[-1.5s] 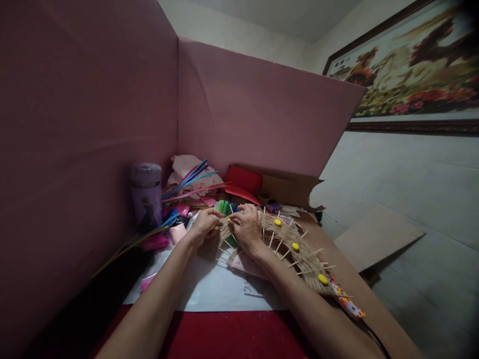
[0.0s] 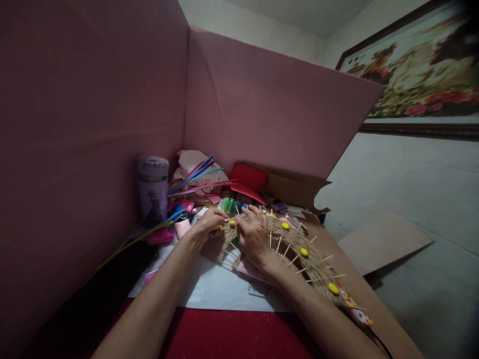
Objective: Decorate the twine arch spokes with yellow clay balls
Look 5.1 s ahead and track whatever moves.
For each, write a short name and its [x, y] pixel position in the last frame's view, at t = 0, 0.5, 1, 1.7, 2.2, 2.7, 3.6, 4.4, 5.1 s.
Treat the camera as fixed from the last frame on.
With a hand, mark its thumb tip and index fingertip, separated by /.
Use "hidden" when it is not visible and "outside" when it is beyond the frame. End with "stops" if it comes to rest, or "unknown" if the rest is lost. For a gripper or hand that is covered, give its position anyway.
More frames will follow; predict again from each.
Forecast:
right hand: [240, 225]/[234, 219] [231, 218]/[234, 221] [238, 233]/[231, 219] [236, 233]/[228, 219] [233, 228]/[230, 227] [234, 229]/[228, 224] [237, 230]/[231, 225] [234, 225]/[234, 219] [300, 244]/[297, 246]

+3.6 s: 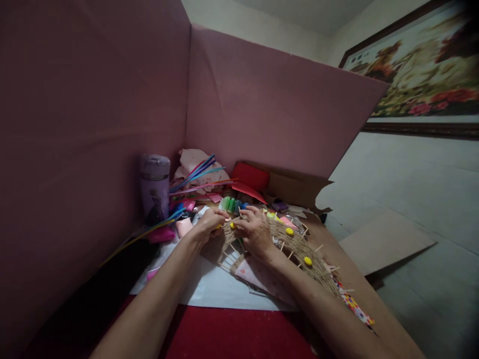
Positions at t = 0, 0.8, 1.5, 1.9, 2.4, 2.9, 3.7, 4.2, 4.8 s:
twine arch fan with spokes: [271, 251] [271, 251] [263, 251] [263, 254] [262, 260] stops
floral hot glue gun: [353, 306] [353, 306] [353, 306] [353, 306] [353, 306] [353, 306] [349, 298] [349, 290] [357, 285]
left hand: [227, 222]/[229, 217] [227, 222]/[228, 217] [222, 220]/[224, 217] [223, 221]/[223, 221] [222, 214]/[221, 218] [241, 205]/[236, 218] [242, 218]/[231, 219] [239, 219]/[231, 218] [242, 222]/[233, 222]
right hand: [238, 229]/[232, 223] [235, 224]/[235, 218] [302, 243]/[299, 245] [303, 248]/[300, 248] [338, 262]/[333, 261] [369, 293]/[361, 292] [345, 291]/[337, 276] [338, 286]/[334, 266] [350, 284]/[346, 265]

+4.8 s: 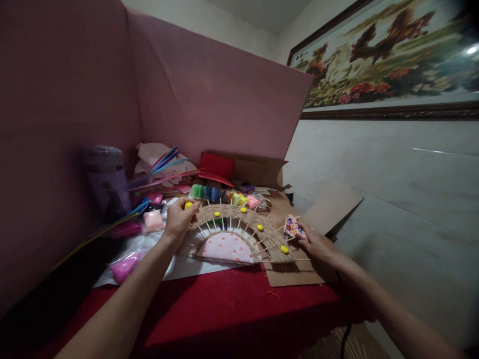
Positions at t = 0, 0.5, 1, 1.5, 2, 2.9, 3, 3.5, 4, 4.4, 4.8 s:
twine arch fan with spokes: [229, 232] [229, 232] [229, 232] [228, 235] [230, 238] stops
floral hot glue gun: [295, 229] [336, 214] [225, 233] [193, 232] [193, 231] [185, 232] stops
yellow clay lump: [188, 205] [177, 203] [165, 231] [151, 261] [151, 269] [150, 273] stops
left hand: [203, 201]/[197, 204] [193, 196]/[190, 202] [167, 228]/[163, 229] [173, 244]/[163, 246] [169, 246]/[166, 235] [171, 248]/[175, 242] stops
right hand: [299, 236]/[297, 224] [326, 224]/[331, 218] [221, 238]/[224, 248] [191, 236]/[196, 253] [194, 235]/[196, 249] [192, 242]/[203, 270] [191, 244]/[204, 274] [193, 244]/[206, 273] [193, 244]/[205, 273] [194, 244]/[206, 275] [194, 244]/[208, 276]

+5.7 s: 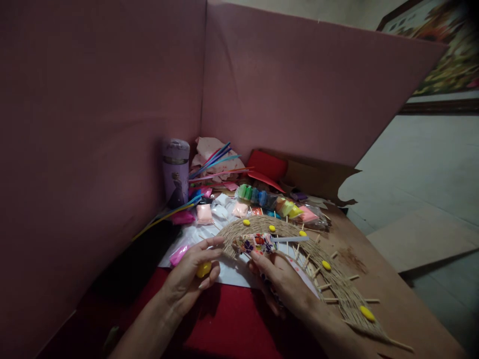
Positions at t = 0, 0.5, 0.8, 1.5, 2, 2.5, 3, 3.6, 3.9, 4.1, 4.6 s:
floral hot glue gun: [258, 247] [257, 249] [258, 249] [330, 247] [367, 249] [364, 251] [375, 262] stops
yellow clay lump: [204, 269] [203, 268] [203, 269] [202, 264] [203, 264] [198, 254] [271, 294] [266, 259] [266, 262] stops
left hand: [224, 250]/[224, 240] [224, 251]/[224, 240] [223, 251]/[224, 241] [223, 250]/[224, 238] [224, 251]/[224, 238] [221, 240]/[213, 238] [285, 256]/[283, 265] [282, 262]/[276, 260] [283, 264]/[274, 261] [284, 266]/[273, 262] [280, 271]/[268, 263]
right hand: [251, 251]/[262, 293] [250, 253]/[265, 297] [251, 251]/[263, 294] [321, 237]/[314, 263] [365, 251]/[362, 244] [362, 253]/[360, 245] [292, 290]/[289, 283] [279, 268]/[271, 265] [280, 270]/[271, 264] [280, 273]/[271, 267] [277, 275]/[274, 277]

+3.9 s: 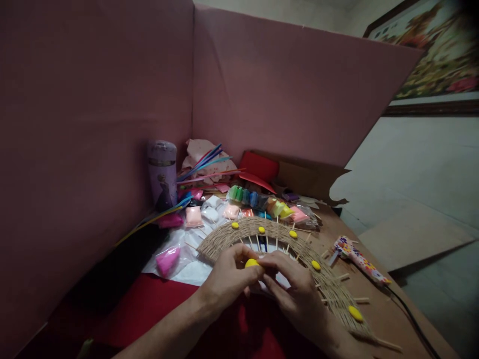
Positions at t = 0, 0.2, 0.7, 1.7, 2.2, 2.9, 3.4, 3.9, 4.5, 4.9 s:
yellow clay lump: [251, 264] [251, 264] [250, 266] [247, 275] [245, 270] [246, 284] [239, 274] [244, 286] [247, 295] [246, 292]
small yellow clay piece: hidden hidden [264, 275] [267, 273] [266, 265] [268, 276] [272, 263] [272, 270] [268, 278] [266, 278]
left hand: [268, 266]/[260, 264] [269, 268]/[259, 264] [264, 273]/[254, 265] [269, 263]/[258, 276] [255, 246]/[252, 265] [269, 267]/[256, 278] [255, 247]/[246, 266] [264, 259]/[265, 277] [269, 268]/[269, 287] [267, 263]/[262, 286]
right hand: [266, 272]/[256, 266] [266, 275]/[256, 269] [262, 278]/[259, 280] [270, 276]/[265, 276] [273, 269]/[274, 275] [267, 280]/[268, 273] [277, 266]/[271, 260] [275, 266]/[270, 264] [270, 280]/[260, 272] [269, 279]/[261, 274]

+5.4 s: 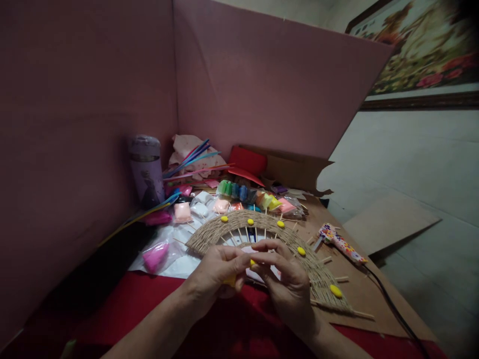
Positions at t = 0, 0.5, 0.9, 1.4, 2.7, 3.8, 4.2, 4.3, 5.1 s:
left hand: [251, 251]/[249, 271] [254, 258]/[246, 274] [255, 263]/[246, 272] [253, 256]/[248, 274] [253, 256]/[248, 271] [254, 255]/[247, 272] [251, 251]/[248, 270] [251, 252]/[248, 271] [255, 256]/[247, 274]

